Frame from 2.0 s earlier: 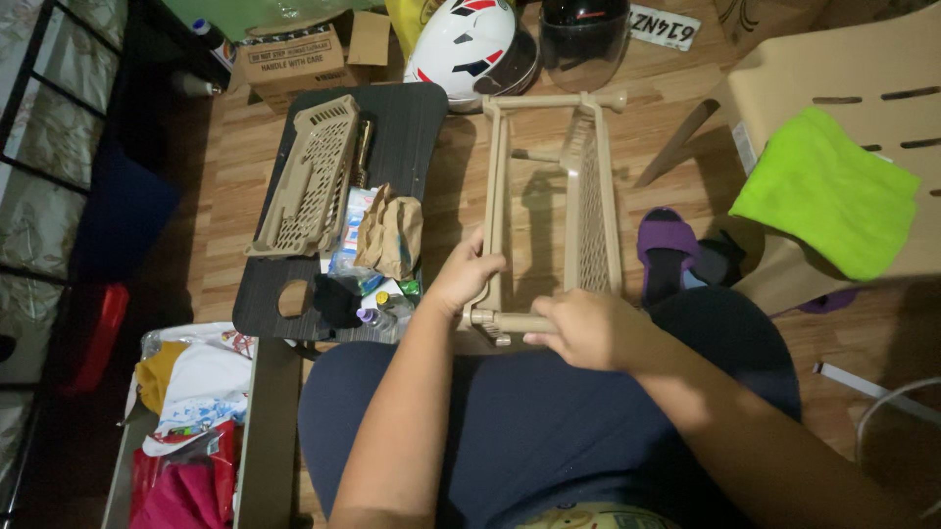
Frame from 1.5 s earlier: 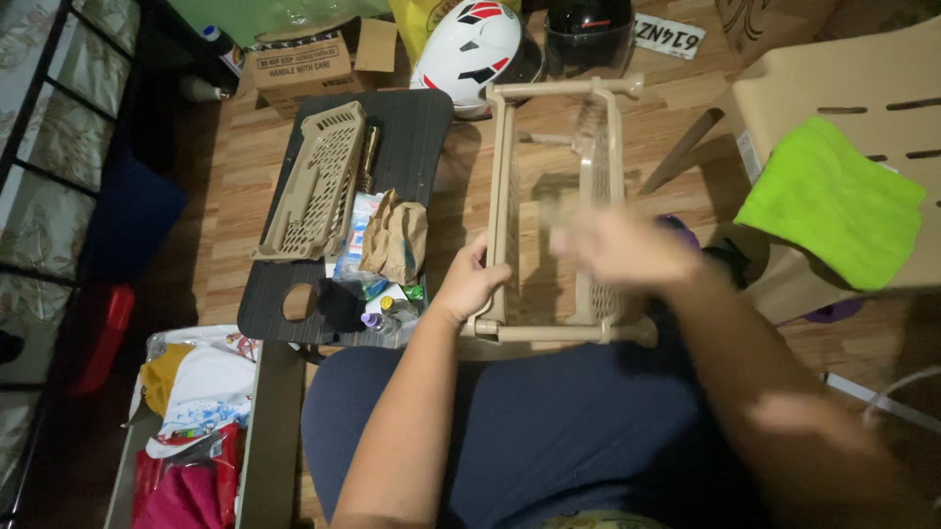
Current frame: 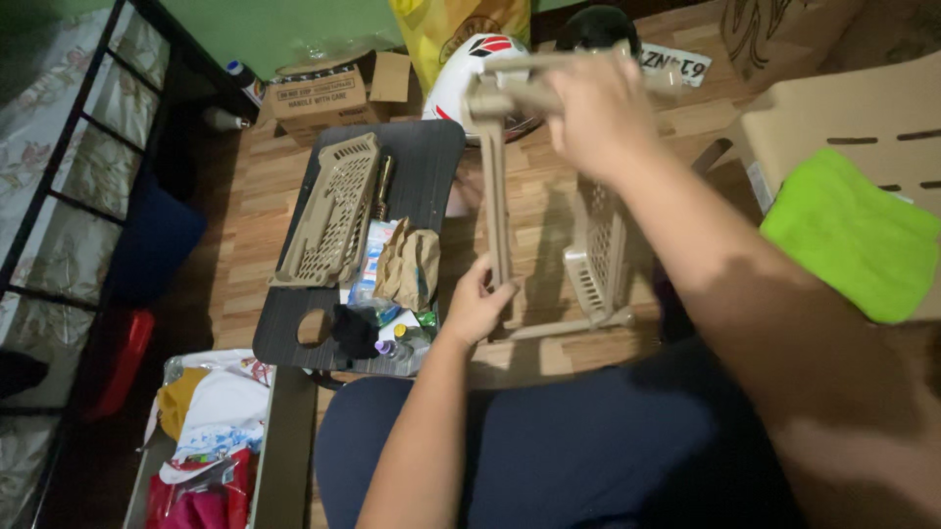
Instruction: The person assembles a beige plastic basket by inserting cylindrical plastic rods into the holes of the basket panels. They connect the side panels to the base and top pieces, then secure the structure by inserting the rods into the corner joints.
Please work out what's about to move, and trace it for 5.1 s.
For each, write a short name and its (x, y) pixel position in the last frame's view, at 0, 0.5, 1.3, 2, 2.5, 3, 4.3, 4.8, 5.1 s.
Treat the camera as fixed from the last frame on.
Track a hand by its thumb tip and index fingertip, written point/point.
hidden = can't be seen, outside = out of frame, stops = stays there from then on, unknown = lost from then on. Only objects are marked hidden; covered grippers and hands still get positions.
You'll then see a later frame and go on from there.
beige perforated basket tray: (494, 206) (498, 275) (524, 271) (522, 273) (507, 277) (507, 285) (536, 272) stops
beige perforated basket tray with feet: (600, 235) (593, 269) (609, 294) (603, 299) (592, 279) (606, 301) (603, 321) (605, 322) (612, 312)
beige plastic rod: (556, 100) (549, 288) (550, 302) (561, 278) (554, 263) (539, 271) (573, 302) (567, 301) (563, 305)
left hand: (519, 280)/(512, 252) (505, 256)/(512, 260) (521, 265)/(516, 286) (527, 274)/(524, 277) (530, 265)/(511, 279) (525, 269)/(522, 269) (528, 271)/(513, 280) (526, 269)/(520, 264) (526, 269)/(522, 269)
right hand: (555, 116)/(546, 86) (557, 291)/(548, 269) (532, 309)/(527, 296) (542, 288)/(543, 277) (550, 272)/(546, 249) (538, 280)/(541, 276) (546, 283)/(540, 303) (539, 283)/(543, 308) (539, 292)/(545, 306)

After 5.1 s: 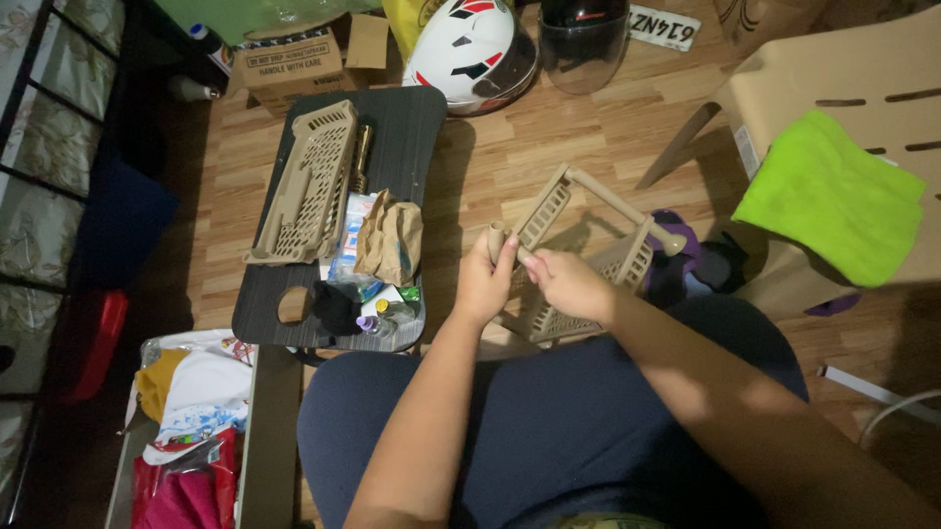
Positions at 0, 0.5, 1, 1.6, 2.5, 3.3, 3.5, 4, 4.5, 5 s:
beige perforated basket tray: (529, 238) (534, 235) (537, 236) (530, 237) (498, 242) (478, 225) (474, 223) (474, 216) (465, 211) (455, 211)
beige perforated basket tray with feet: (603, 282) (609, 276) (622, 278) (625, 279) (640, 280) (640, 280) (640, 280) (640, 275) (615, 254) (535, 257)
beige plastic rod: (553, 275) (551, 272) (550, 273) (541, 274) (522, 252) (509, 226) (509, 217) (510, 211) (505, 202) (499, 196)
beige plastic rod: (496, 242) (497, 242) (496, 244) (486, 244) (448, 237) (430, 233) (428, 232) (428, 228) (421, 222) (414, 225)
left hand: (514, 239)/(511, 239) (517, 238)/(512, 246) (518, 239)/(514, 248) (503, 235)/(504, 237) (465, 226)/(467, 226) (446, 217)/(458, 227) (443, 216)/(451, 225) (442, 211)/(452, 227) (439, 206)/(446, 219) (430, 205)/(439, 209)
right hand: (528, 262)/(535, 276) (525, 260)/(534, 271) (528, 265)/(541, 270) (529, 289)/(550, 285) (567, 239)/(571, 259) (563, 324)/(567, 318) (560, 320)/(572, 312) (570, 319)/(573, 314) (535, 284)/(542, 298) (543, 306)/(543, 311)

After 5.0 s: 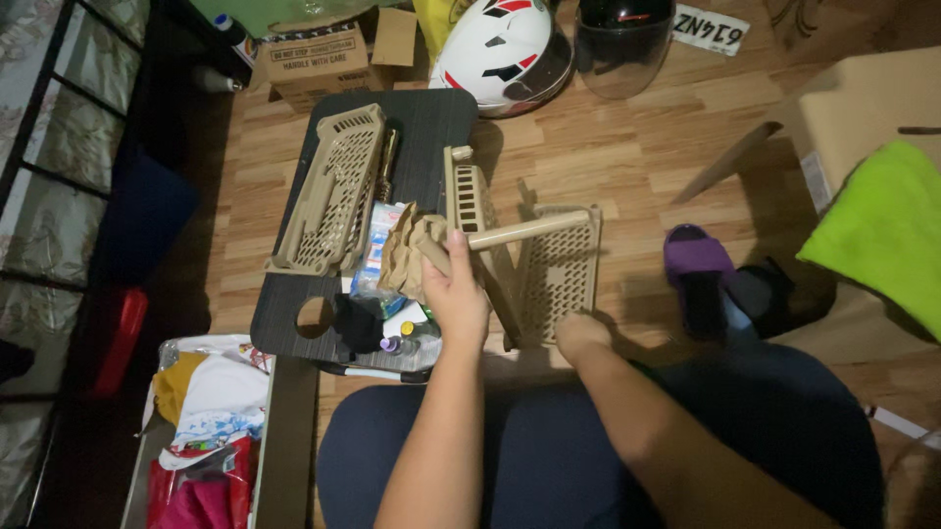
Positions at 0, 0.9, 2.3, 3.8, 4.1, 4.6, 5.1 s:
beige perforated basket tray: (482, 242) (529, 216) (555, 260) (546, 275) (541, 275) (567, 252) (550, 271)
beige perforated basket tray with feet: (559, 276) (554, 299) stops
beige plastic rod: (531, 228) (564, 278) (573, 282) (571, 287) (569, 284) (594, 296) (585, 282)
beige plastic rod: (437, 257) (472, 252) (516, 270) (513, 265) (509, 262) (527, 276) (539, 280)
left hand: (456, 237)/(464, 240) (496, 245)/(499, 252) (543, 270)/(527, 253) (536, 251)/(529, 276) (529, 246)/(522, 271) (553, 275)/(546, 280) (546, 288)/(546, 270)
right hand: (566, 329)/(566, 334) (582, 230)/(563, 271) (563, 268)/(561, 292) (555, 278)/(562, 292) (553, 279)/(567, 286) (571, 255)/(563, 289) (565, 263)/(574, 294)

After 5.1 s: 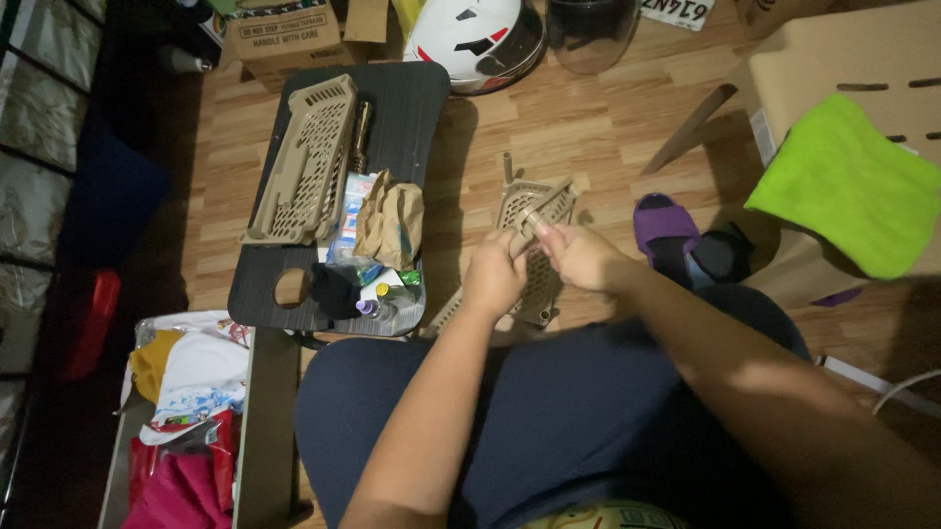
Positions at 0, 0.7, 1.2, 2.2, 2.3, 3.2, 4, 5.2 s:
beige perforated basket tray: (526, 235) (525, 222) (534, 222) (530, 212) (532, 211) (543, 221) (500, 210) (564, 142)
beige plastic rod: (559, 245) (558, 237) (571, 248) (542, 221) (542, 220) (514, 265) hidden (423, 239)
beige plastic rod: (516, 244) (514, 239) (513, 241) (486, 233) (491, 235) (491, 232) (441, 217) (396, 224)
left hand: (522, 251)/(522, 234) (524, 243)/(523, 233) (527, 243)/(524, 230) (513, 223)/(517, 219) (519, 225)/(520, 222) (502, 221)/(515, 229) (467, 205)/(470, 207) (409, 193)/(417, 199)
right hand: (540, 227)/(549, 258) (538, 226)/(555, 226) (554, 222)/(549, 250) (529, 231)/(529, 227) (529, 230)/(525, 225) (513, 241)/(527, 232) (543, 222)/(550, 212) (618, 164)/(620, 156)

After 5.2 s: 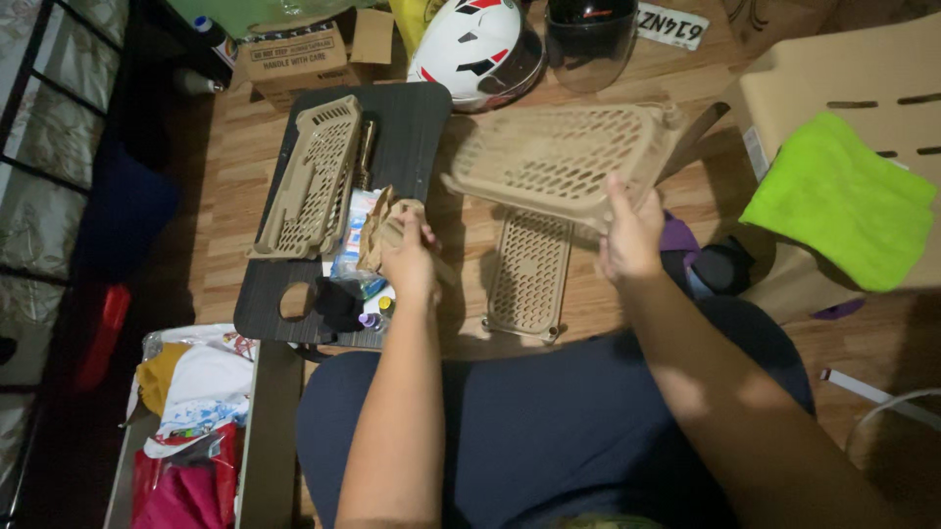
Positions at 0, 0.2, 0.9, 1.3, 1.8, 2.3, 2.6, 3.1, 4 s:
beige perforated basket tray: (559, 159) (580, 155) (451, 144) (457, 146) (494, 164) (471, 173) (481, 169) (493, 161) (482, 153)
beige plastic rod: (423, 253) (416, 230) (423, 264) (419, 262) (434, 255) (492, 238) (511, 256) (514, 242) (500, 242)
beige plastic rod: (397, 238) (402, 234) hidden hidden (411, 228) (474, 228) (471, 235) (477, 222) (469, 219)
left hand: (410, 208)/(418, 214) (420, 211)/(429, 218) (445, 220)/(441, 208) (435, 227)/(429, 213) (439, 214)/(399, 222) (489, 232)/(449, 199) (434, 224)/(399, 208) (453, 236)/(447, 234) (433, 232)/(427, 224)
right hand: (612, 179)/(614, 171) (631, 173)/(622, 166) (520, 248)/(512, 248) (553, 208)/(537, 198) (558, 242)/(554, 225) (536, 247)/(527, 236) (539, 240)/(528, 226) (547, 224)/(535, 219) (556, 347)/(554, 332)

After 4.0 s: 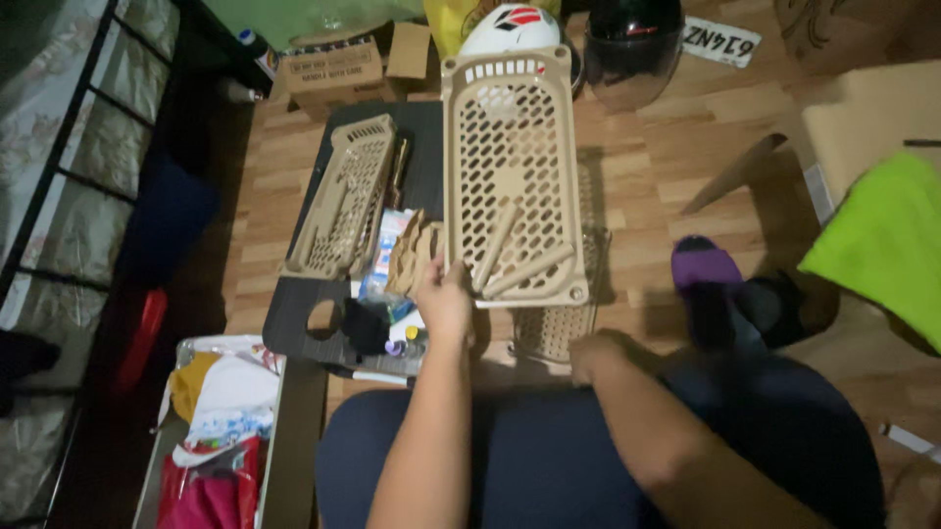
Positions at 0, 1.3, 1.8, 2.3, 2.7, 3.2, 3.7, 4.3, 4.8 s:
beige perforated basket tray: (512, 179) (491, 161) (351, 163) (336, 179) (336, 187) (330, 188) (338, 199) stops
beige perforated basket tray with feet: (559, 312) (559, 312) (559, 312) (559, 312) (559, 312) (559, 312) (559, 312) (550, 295) (572, 272)
beige plastic rod: (528, 272) (517, 264) (358, 255) (330, 252) (310, 230) (295, 231) (305, 240) (308, 225) hidden
beige plastic rod: (496, 247) (482, 241) (349, 246) (322, 244) (299, 224) (285, 227) (297, 238) (300, 222) hidden
left hand: (458, 261)/(452, 252) (442, 256)/(431, 243) (302, 240)/(298, 231) (285, 247)/(288, 247) (279, 253)/(283, 249) (274, 261)/(286, 253) (291, 270)/(288, 269) (298, 235)/(278, 230) (477, 245)/(479, 236)
right hand: (582, 379)/(581, 362) (560, 352)/(553, 346) (564, 348)/(558, 341) (549, 355)/(549, 348) (544, 367)/(553, 357) (553, 371)/(557, 363) (551, 369)/(554, 360) (556, 359)/(553, 355) (551, 286)/(553, 290)

